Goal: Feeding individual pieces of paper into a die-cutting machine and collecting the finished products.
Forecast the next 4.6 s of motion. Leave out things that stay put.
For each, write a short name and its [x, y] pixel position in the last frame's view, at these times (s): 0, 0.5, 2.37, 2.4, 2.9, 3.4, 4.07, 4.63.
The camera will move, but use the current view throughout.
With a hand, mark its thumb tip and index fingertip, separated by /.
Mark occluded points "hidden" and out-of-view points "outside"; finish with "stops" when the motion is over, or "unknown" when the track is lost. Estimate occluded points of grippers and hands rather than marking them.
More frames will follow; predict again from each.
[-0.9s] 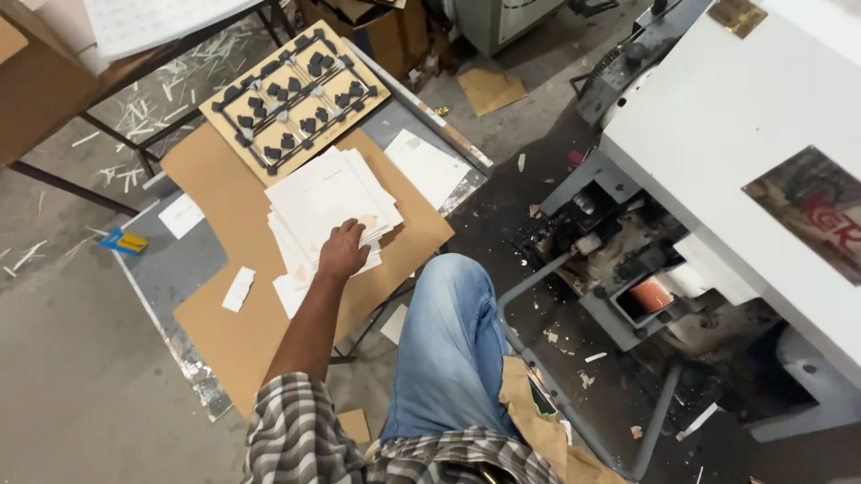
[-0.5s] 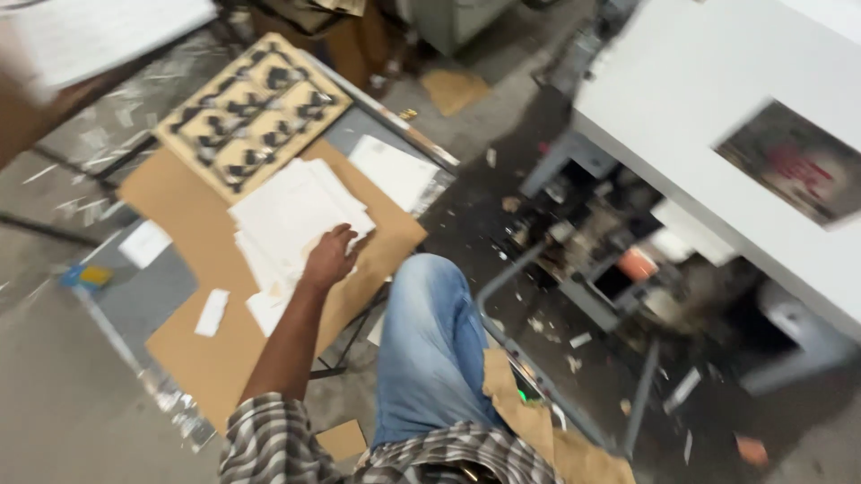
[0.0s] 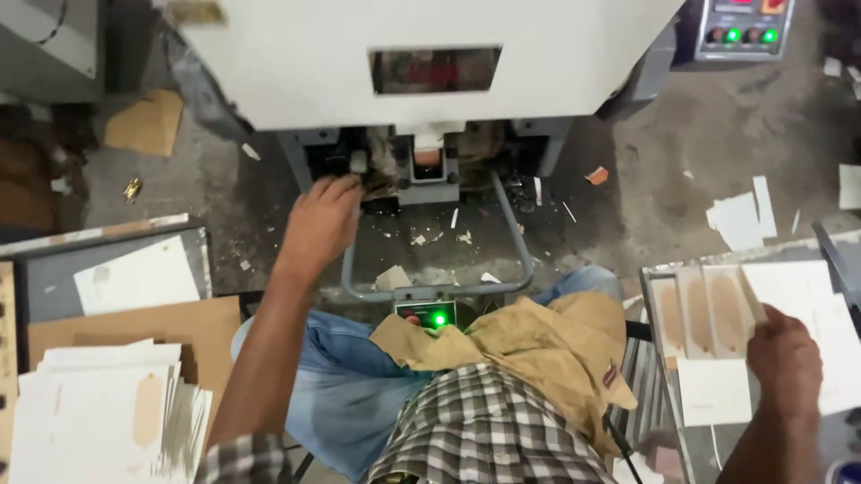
white card with tan label: hidden [456, 128] hidden hidden hidden hidden [102, 441] [102, 441]
white card with tan label: [756, 304] [782, 278] hidden hidden hidden hidden [463, 119] [391, 198]
white card with tan label: hidden hidden [821, 306] [821, 306] [794, 289] [791, 296] [809, 302] [499, 177]
left hand: [355, 214]/[357, 194] [459, 184]/[456, 154] unknown
right hand: [767, 322]/[764, 309] [777, 310]/[779, 292] [686, 262]/[713, 241] [695, 274]/[730, 252] [721, 324]/[747, 306] [743, 336]/[747, 320] [810, 340]/[809, 329] [530, 222]/[518, 207]

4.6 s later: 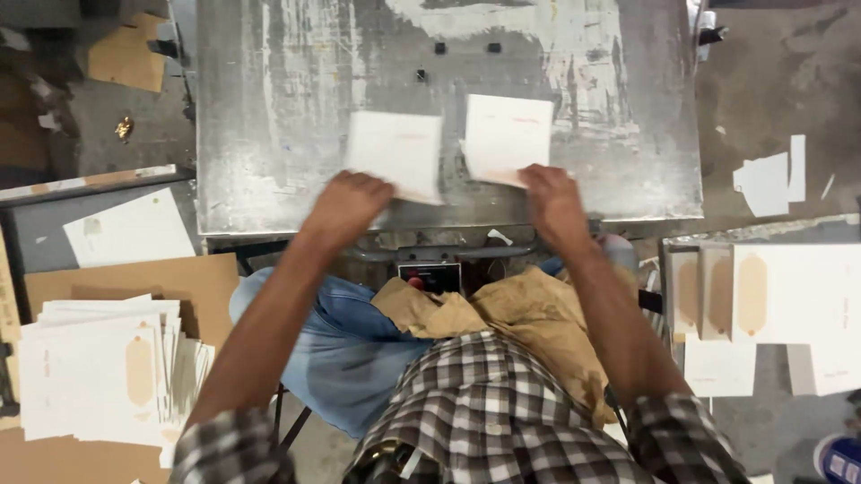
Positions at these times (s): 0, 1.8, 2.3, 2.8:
white card with tan label: [394, 156] hidden [85, 410] [85, 410]
white card with tan label: [798, 293] [844, 288] hidden hidden
right hand: [539, 190]/[527, 173] [746, 319]/[782, 308] unknown

